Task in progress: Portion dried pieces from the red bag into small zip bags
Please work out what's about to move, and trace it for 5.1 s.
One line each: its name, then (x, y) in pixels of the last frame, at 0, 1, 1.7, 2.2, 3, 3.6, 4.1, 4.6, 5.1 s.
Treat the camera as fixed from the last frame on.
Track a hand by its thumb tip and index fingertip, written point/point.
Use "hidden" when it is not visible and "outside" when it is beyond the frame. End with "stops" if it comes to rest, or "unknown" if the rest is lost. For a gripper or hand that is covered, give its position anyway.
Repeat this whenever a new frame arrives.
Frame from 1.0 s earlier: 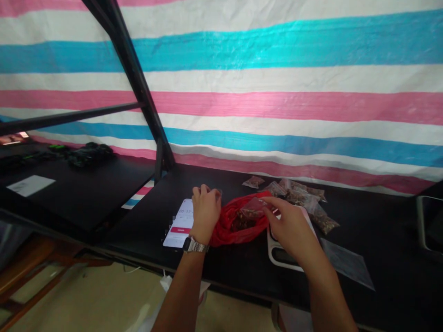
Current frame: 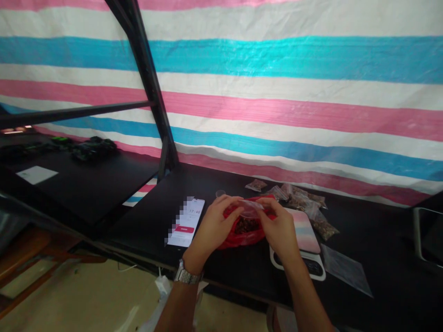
small clear zip bag: (249, 207) hidden (345, 229) stops
small clear zip bag: (309, 207) (316, 210) (279, 213) (271, 220) (250, 208) (250, 208) (352, 225) (342, 225) (352, 230)
small clear zip bag: (324, 227) (324, 227) (324, 227) (324, 227) (324, 227) (324, 227) (324, 227) (324, 227) (325, 213)
left hand: (239, 207)/(244, 201) (230, 198)/(232, 194) (292, 221)/(291, 232) (263, 223)/(259, 236) (225, 216)/(227, 211) (230, 207)/(234, 200) (219, 199)/(221, 195) (227, 201)/(229, 197) (235, 204)/(241, 203)
right hand: (258, 207)/(255, 202) (319, 209)/(318, 212) (288, 225)/(299, 238) (273, 208)/(275, 215) (259, 205)/(254, 197) (258, 201)/(251, 193) (365, 218)/(372, 213) (345, 219)/(340, 219) (324, 206)/(324, 196)

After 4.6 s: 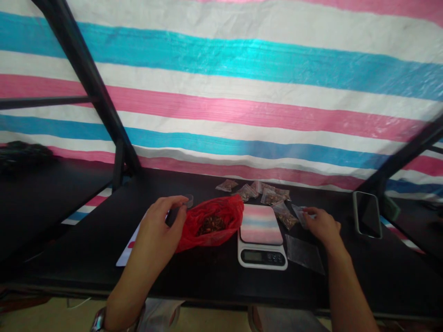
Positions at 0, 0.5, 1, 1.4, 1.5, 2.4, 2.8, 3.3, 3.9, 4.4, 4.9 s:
small clear zip bag: (302, 215) (307, 218) (316, 224) stops
small clear zip bag: (287, 219) (286, 206) (238, 228) (219, 234) (218, 234) (195, 214) (201, 219) (197, 213) (177, 217) (170, 228) (203, 226)
red plastic bag of dried pieces: (210, 223) (210, 223) (210, 223) (210, 223) (210, 223) (210, 223) (210, 223) (210, 223) (198, 232) (193, 230) (199, 228)
left hand: (184, 207)/(188, 202) (192, 209)/(199, 208) (231, 234)/(230, 240) (220, 228)/(221, 236) (220, 231)/(223, 238) (213, 217)/(208, 230) (206, 220)/(205, 230) (196, 212)/(201, 214) (182, 227)/(189, 222) (174, 221)/(182, 224) (175, 224)/(183, 226)
right hand: (303, 210)/(301, 209) (284, 200)/(285, 191) (233, 224)/(228, 217) (222, 224)/(217, 219) (222, 223)/(217, 218) (210, 225)/(211, 233) (223, 217)/(226, 224) (218, 203)/(221, 194) (214, 203)/(207, 195) (214, 204)/(203, 196) (246, 224)/(236, 224)

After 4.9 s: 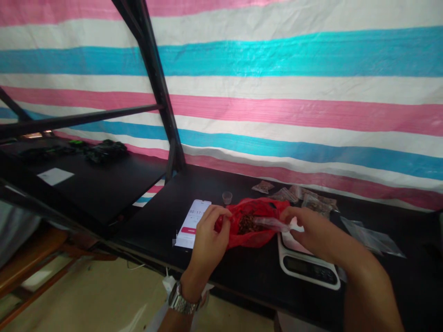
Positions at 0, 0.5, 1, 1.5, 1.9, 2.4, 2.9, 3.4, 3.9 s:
small clear zip bag: (271, 223) (258, 206) (262, 206) (370, 231) (376, 232) (414, 247) stops
small clear zip bag: (316, 206) (316, 206) (316, 206) (316, 206) (316, 206) (323, 204) (317, 228) (300, 230) (285, 224)
left hand: (224, 216)/(231, 219) (230, 215)/(234, 209) (231, 211)/(236, 206) (218, 206)/(221, 202) (223, 205)/(225, 202) (221, 204)/(225, 204) (275, 217)/(275, 217) (285, 223)/(277, 231) (282, 215)/(275, 227)
right hand: (292, 228)/(280, 226) (268, 199)/(257, 191) (274, 193)/(267, 185) (386, 228)/(378, 220) (359, 228)/(348, 225) (324, 208)/(329, 202) (315, 215)/(312, 204) (298, 217)/(292, 207) (274, 221)/(274, 230)

